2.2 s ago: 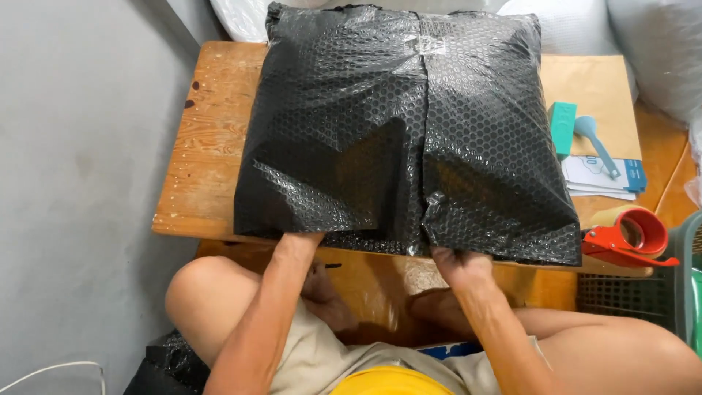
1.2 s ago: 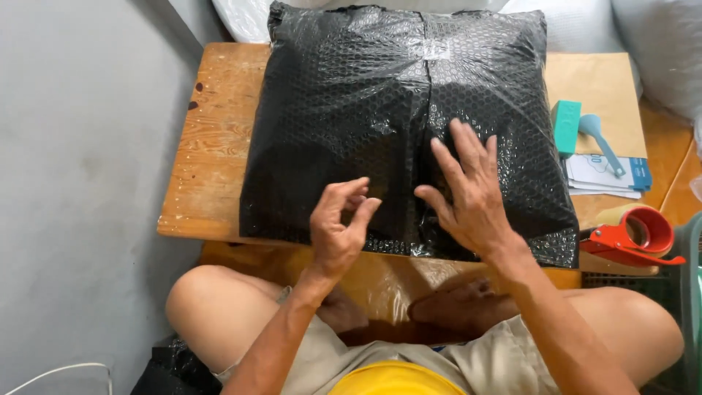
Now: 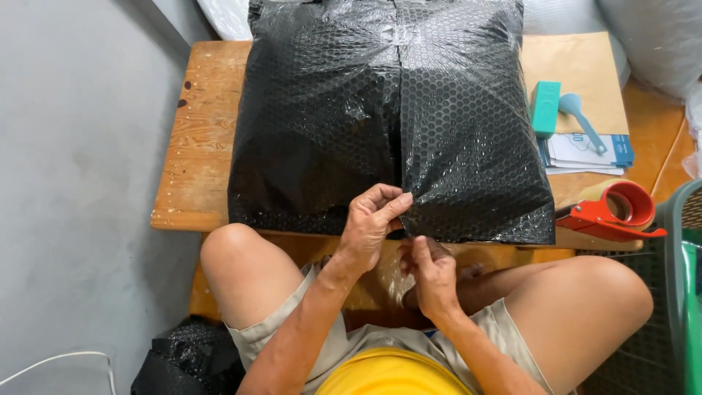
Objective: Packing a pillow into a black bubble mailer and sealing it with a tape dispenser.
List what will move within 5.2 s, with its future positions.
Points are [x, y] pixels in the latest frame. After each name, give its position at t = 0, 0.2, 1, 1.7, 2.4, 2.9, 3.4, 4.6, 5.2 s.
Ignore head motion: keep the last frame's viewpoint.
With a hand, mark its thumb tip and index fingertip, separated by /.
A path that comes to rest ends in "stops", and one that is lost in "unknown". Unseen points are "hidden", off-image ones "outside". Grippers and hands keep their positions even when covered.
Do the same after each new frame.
left hand: [408, 197]/[408, 196] [408, 194]/[408, 194] [403, 201]/[404, 210] [406, 209]/[393, 209] [401, 199]/[388, 200] [398, 198]/[385, 200] [394, 201]/[386, 200] [399, 184]/[388, 175] [391, 210]/[384, 210]
right hand: [415, 240]/[402, 248] [446, 221]/[441, 238] [452, 228]/[434, 220] [407, 249]/[409, 252] [406, 233]/[414, 219] [401, 232]/[392, 226] [377, 181]/[385, 118] [409, 196]/[419, 140] [408, 191]/[417, 141]

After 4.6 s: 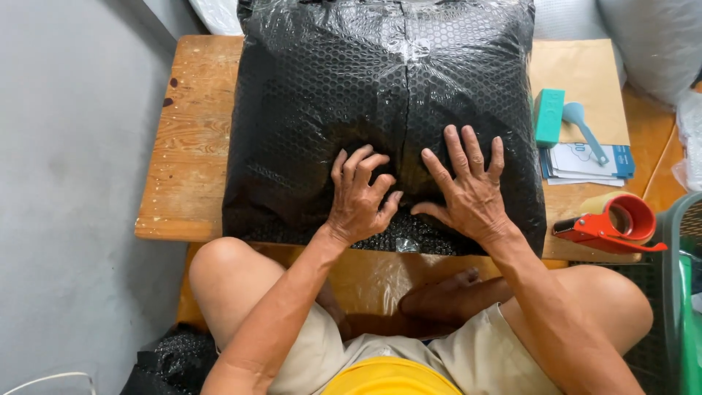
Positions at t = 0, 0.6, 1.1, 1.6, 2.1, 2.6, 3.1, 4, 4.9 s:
left hand: [402, 192]/[391, 183] [392, 217]/[384, 217] [384, 192]/[360, 195] [393, 192]/[390, 194] [386, 200]/[386, 207] [380, 225]/[369, 223] [272, 193]/[204, 180] [326, 170]/[318, 175] [390, 185]/[392, 187]
right hand: [411, 205]/[424, 149] [411, 201]/[422, 150] [403, 211]/[417, 201] [410, 194]/[399, 194] [404, 200]/[399, 211] [403, 195]/[393, 200] [403, 193]/[401, 192] [405, 185]/[411, 188] [404, 186]/[407, 184]

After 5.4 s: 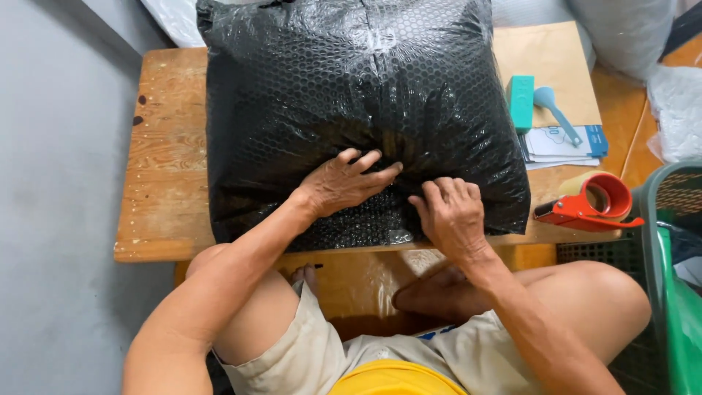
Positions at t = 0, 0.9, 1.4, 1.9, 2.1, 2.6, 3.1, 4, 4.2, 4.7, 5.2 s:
left hand: [373, 177]/[388, 176] [365, 178]/[402, 174] [366, 176]/[400, 175] [363, 174]/[403, 173] [363, 175]/[401, 173] [366, 174]/[402, 172] [362, 178]/[398, 171] [372, 177]/[388, 168] [373, 174]/[389, 168] [378, 174]/[396, 168] [373, 180]/[394, 175]
right hand: [413, 192]/[422, 183] [431, 214]/[443, 201] [437, 215]/[440, 215] [416, 217]/[421, 214] [418, 219]/[421, 225] [409, 221]/[425, 209] [409, 198]/[429, 174] [376, 204]/[393, 172] [365, 237]/[386, 199] [373, 243]/[376, 231] [381, 226]/[384, 227]

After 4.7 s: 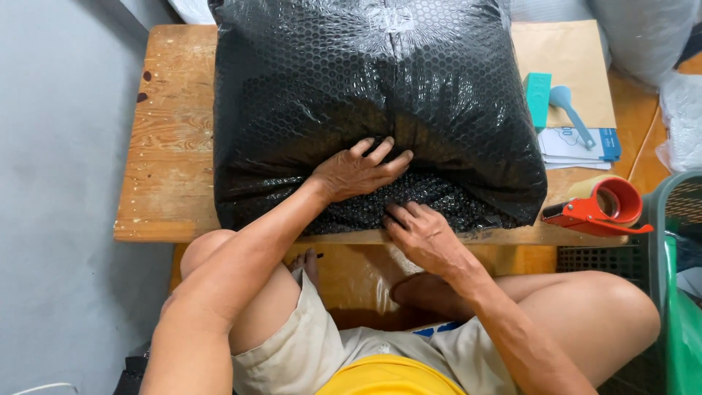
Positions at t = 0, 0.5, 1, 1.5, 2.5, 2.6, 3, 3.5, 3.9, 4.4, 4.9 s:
pillow in black bubble mailer: [371, 105] [376, 102] [378, 96] [375, 98] [381, 94] stops
left hand: [390, 166]/[408, 161] [384, 171]/[406, 167] [395, 174]/[385, 167] [397, 174]/[391, 145] [386, 143]/[398, 141] [383, 144]/[409, 137] [382, 132]/[386, 134] [339, 166]/[336, 169] [335, 158]/[335, 145] [390, 151]/[411, 143] [379, 163]/[407, 136]
right hand: [382, 234]/[385, 222] [393, 216]/[395, 217] [401, 191]/[402, 194] [400, 154]/[406, 160] [397, 156]/[411, 144] [399, 153]/[411, 147] [401, 148]/[411, 146] [397, 149]/[410, 144] [396, 152]/[413, 136] [406, 152]/[420, 128] [419, 165]/[428, 160]

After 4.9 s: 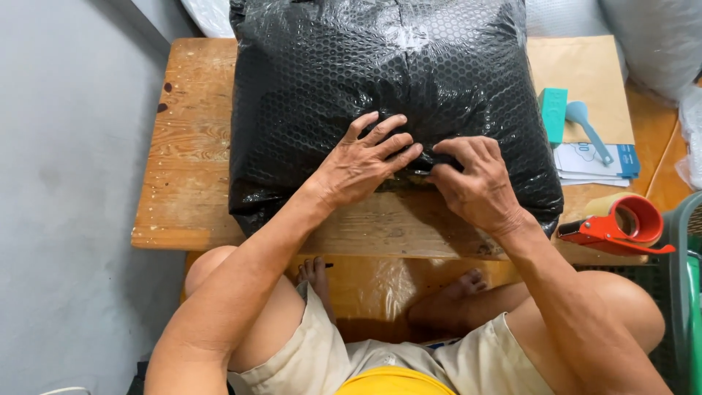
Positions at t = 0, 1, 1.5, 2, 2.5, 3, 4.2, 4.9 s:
left hand: [389, 171]/[417, 146] [402, 158]/[411, 156] [397, 152]/[407, 155] [399, 154]/[408, 156] [398, 156]/[407, 158] [397, 156]/[407, 158] [387, 158]/[409, 157] [383, 153]/[406, 153]
right hand: [429, 174]/[438, 170] [426, 162]/[456, 146] [451, 182]/[483, 159] [468, 175]/[482, 168] [489, 182]/[487, 181] [488, 174]/[493, 169] [545, 197]/[559, 217] [596, 235]/[643, 229]

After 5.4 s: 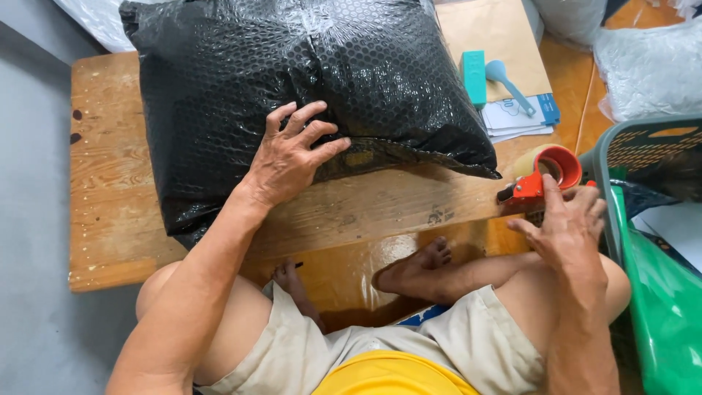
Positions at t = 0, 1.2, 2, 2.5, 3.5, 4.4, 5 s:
pillow in black bubble mailer: [305, 97] [312, 124] stops
red tape dispenser: [543, 178] [381, 303] [358, 313] [361, 316] [373, 311] [553, 184] [535, 186]
strip of clear tape: hidden hidden hidden [334, 278] hidden [380, 258] [380, 256]
left hand: [322, 145]/[345, 141] [348, 273]/[337, 246] [336, 274]/[333, 256] [328, 267]/[321, 251] [375, 307]/[381, 286] [331, 263]/[366, 230] [311, 267]/[353, 231]
right hand: [520, 208]/[548, 174] [384, 313]/[378, 306] [357, 343]/[363, 319] [362, 339]/[369, 327] [372, 325]/[373, 321] [533, 198]/[559, 198] [411, 263]/[402, 249]

